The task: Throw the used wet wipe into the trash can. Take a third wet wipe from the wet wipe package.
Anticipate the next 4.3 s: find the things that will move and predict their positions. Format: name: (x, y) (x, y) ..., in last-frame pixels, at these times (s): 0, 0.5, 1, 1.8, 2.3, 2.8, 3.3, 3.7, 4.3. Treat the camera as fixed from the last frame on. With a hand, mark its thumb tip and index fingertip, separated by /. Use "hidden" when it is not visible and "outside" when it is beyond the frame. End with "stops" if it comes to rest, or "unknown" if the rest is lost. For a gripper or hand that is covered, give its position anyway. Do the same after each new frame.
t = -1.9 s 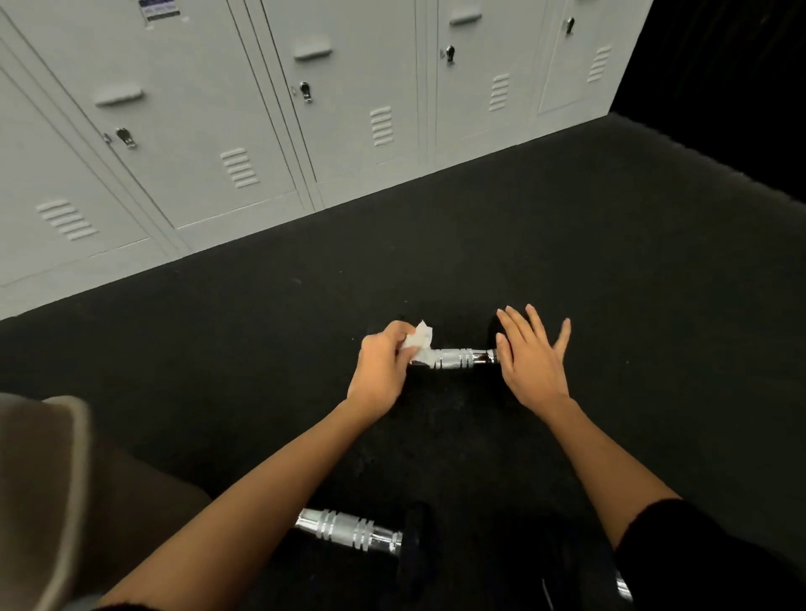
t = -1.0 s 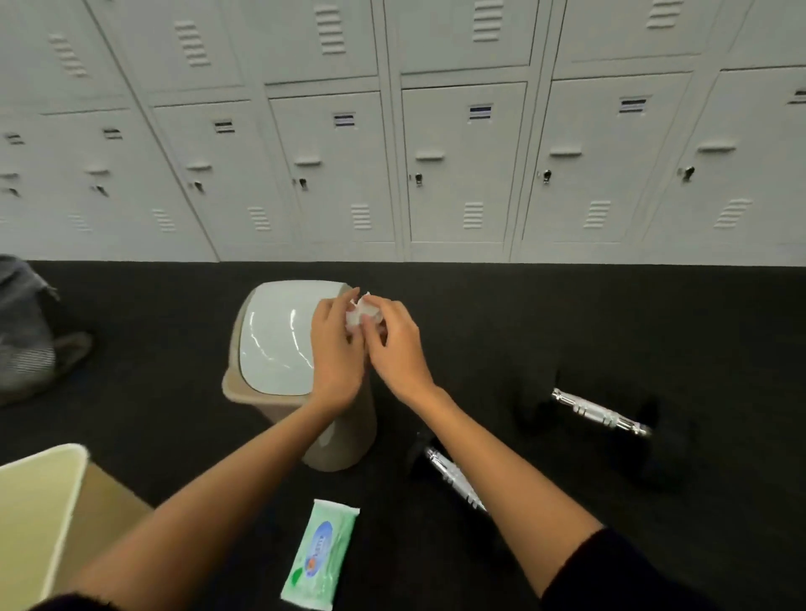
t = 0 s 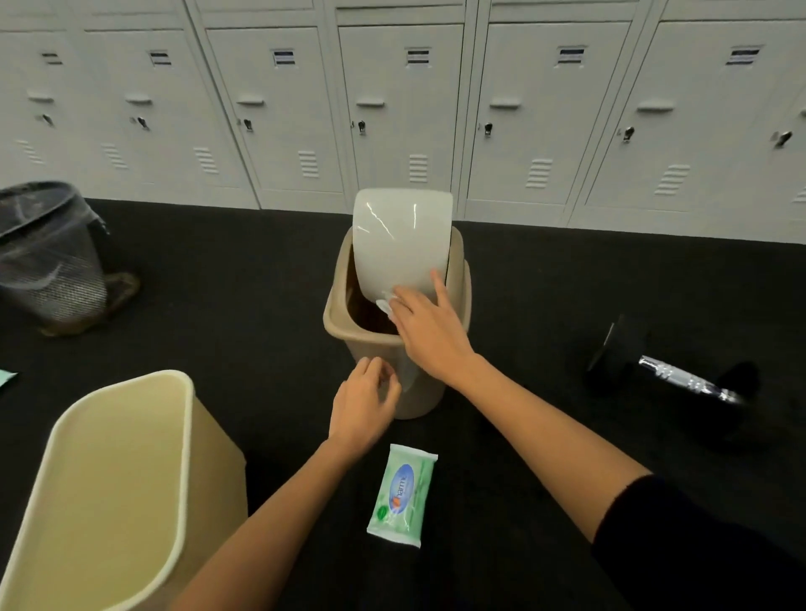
white wet wipe: hidden hidden hidden hidden hidden hidden (432, 450) (462, 422) (703, 415)
green wet wipe package: (403, 494) (403, 494) (408, 494) (404, 492) (409, 493) (416, 479) (416, 481) (416, 480) (427, 457)
white trash can swing lid: (402, 246) (398, 278) stops
left hand: (396, 376)/(393, 374) (415, 457)/(393, 429) (425, 502)/(398, 457) (388, 477)/(391, 478) (404, 481)/(395, 459) (414, 499)/(397, 456) (419, 502)/(406, 445) (423, 503)/(407, 444) (663, 368)/(674, 374)
right hand: (405, 329)/(396, 312) (447, 405)/(424, 374) (431, 489)/(422, 470) (402, 491)/(406, 471) (412, 493)/(406, 470) (420, 457)/(426, 450) (427, 450)/(430, 457) (471, 403)/(467, 413) (757, 372)/(739, 380)

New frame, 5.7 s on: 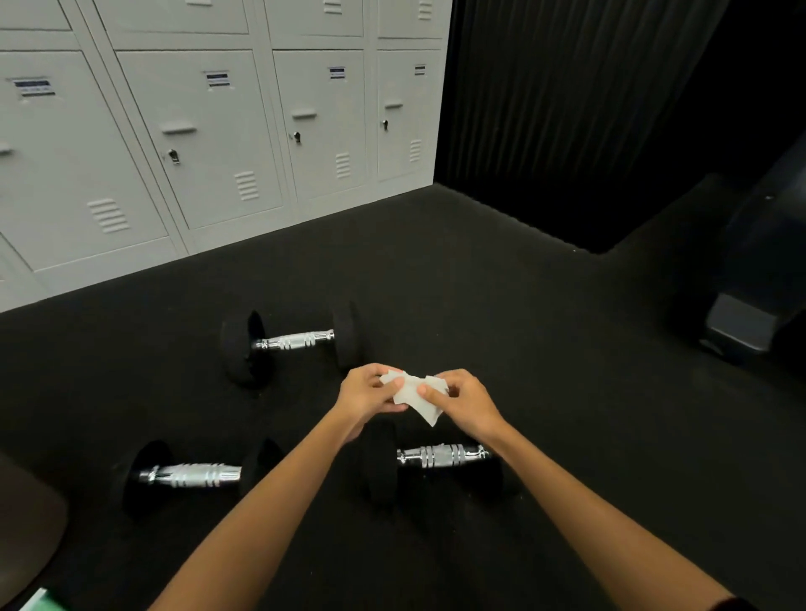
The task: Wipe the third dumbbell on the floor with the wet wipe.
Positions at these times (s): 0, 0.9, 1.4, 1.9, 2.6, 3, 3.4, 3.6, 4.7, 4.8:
white wet wipe: (417, 394) (429, 398) (411, 448) (416, 458) (419, 459) (421, 458) (405, 448) (402, 446) (418, 463) (415, 463)
left hand: (402, 383)/(400, 378) (403, 401)/(399, 381) (398, 481)/(377, 413) stops
right hand: (420, 388)/(424, 391) (432, 395)/(425, 387) (423, 465)/(415, 432) (443, 507)/(400, 461) (457, 499)/(412, 466) (451, 496)/(410, 450) (414, 448)/(409, 451) (411, 436)/(411, 459) (454, 512)/(406, 467) (457, 513)/(407, 468)

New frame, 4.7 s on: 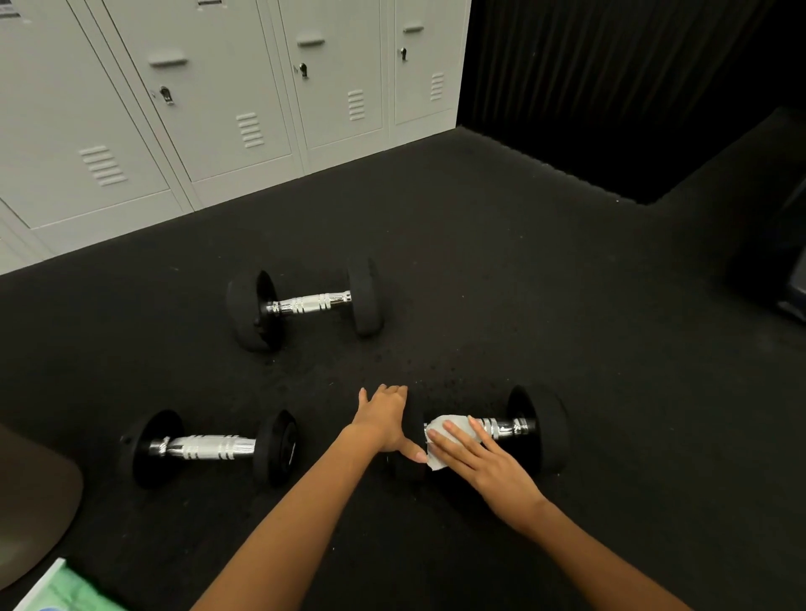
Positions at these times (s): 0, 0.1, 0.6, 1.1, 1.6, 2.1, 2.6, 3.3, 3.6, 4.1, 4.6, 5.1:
white wet wipe: (447, 436) (443, 436) (453, 435) (435, 431) (444, 430) (453, 429) (443, 432) (457, 434) (439, 417) (448, 428) (458, 439) (451, 438)
left hand: (425, 454)/(405, 381) (425, 453)/(404, 380) (427, 452)/(404, 380) (440, 438)/(420, 381) (428, 409)/(419, 381) stops
right hand: (487, 488)/(434, 440) (489, 489)/(435, 441) (489, 487)/(439, 433) (451, 445)/(433, 413) (439, 408)/(432, 414) (471, 463)/(443, 423) (469, 470)/(427, 437) (494, 470)/(447, 430) (450, 420)/(445, 416) (432, 424)/(429, 424) (490, 471)/(442, 433) (485, 471)/(438, 433)

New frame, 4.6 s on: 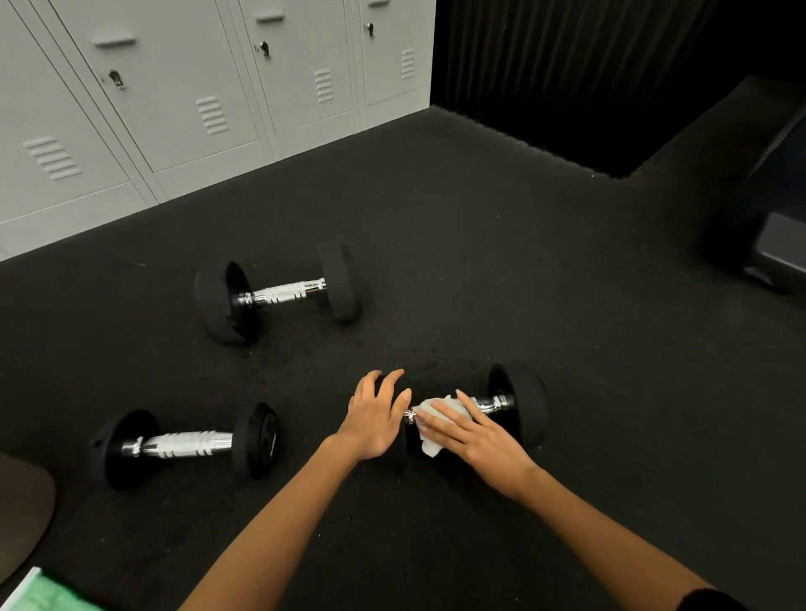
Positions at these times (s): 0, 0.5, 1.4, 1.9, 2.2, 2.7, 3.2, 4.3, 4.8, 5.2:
white wet wipe: (438, 421) (432, 420) (428, 423) (425, 425) (428, 422) (445, 410) (468, 341) (478, 398) (492, 400) (481, 413)
left hand: (405, 391)/(400, 368) (405, 387)/(400, 368) (403, 389)/(398, 369) (402, 393)/(398, 369) (406, 393)/(411, 351) (421, 397)/(428, 353) (448, 335)/(475, 334) (467, 405)/(471, 382) (480, 415)/(498, 374) (449, 431)/(495, 402)
right hand: (472, 449)/(422, 416) (467, 450)/(418, 416) (411, 400)/(409, 405) (452, 437)/(413, 398) (458, 435)/(422, 392) (460, 412)/(452, 378) (502, 344)/(503, 319) (516, 365)/(502, 359) stops

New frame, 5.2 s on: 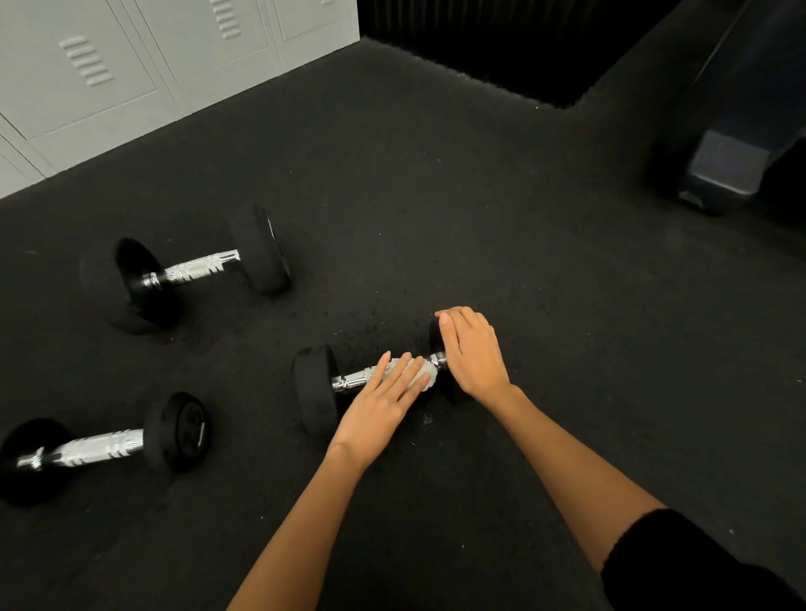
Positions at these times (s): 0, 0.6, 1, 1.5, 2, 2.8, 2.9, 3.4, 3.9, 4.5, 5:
white wet wipe: (417, 373) (430, 366) (417, 375) (411, 351) (415, 355) (420, 363) (426, 352) (422, 365) (416, 367) (423, 371) (436, 368)
left hand: (386, 395)/(429, 360) (415, 383)/(448, 357) (385, 386)/(426, 363) (405, 349)/(403, 358) (415, 342)/(421, 364) (408, 383)/(410, 344) (417, 385)/(420, 345) (395, 388)/(416, 349) (391, 387)/(411, 348) (392, 393)/(426, 354) (418, 378)/(425, 349)

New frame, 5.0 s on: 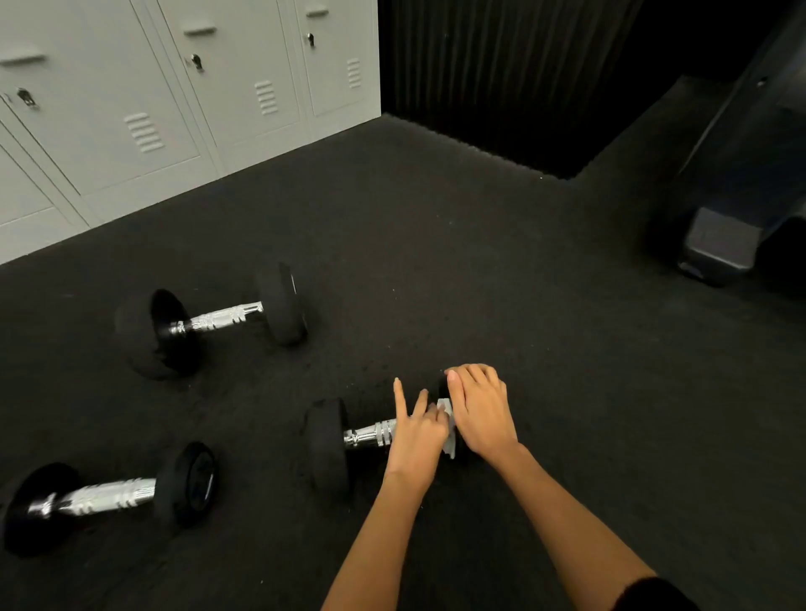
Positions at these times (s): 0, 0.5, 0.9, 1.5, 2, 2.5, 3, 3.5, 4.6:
white wet wipe: (446, 426) (419, 421) (414, 421) (447, 422) (437, 424) (421, 423) (371, 427) (367, 429) (363, 442)
left hand: (428, 435)/(436, 405) (394, 459)/(405, 433) (390, 435)/(400, 402) (424, 443)/(449, 401) (416, 435)/(426, 394) (394, 436)/(401, 407) (348, 437)/(350, 412) (356, 433)/(363, 423) (340, 423)/(335, 389)
right hand: (456, 375)/(446, 373) (455, 373)/(445, 372) (454, 372)/(446, 371) (455, 373)/(447, 370) (454, 373)/(447, 369) (454, 372)/(445, 370) (453, 370)/(446, 367) (404, 422)/(391, 380) (367, 443)/(357, 407)

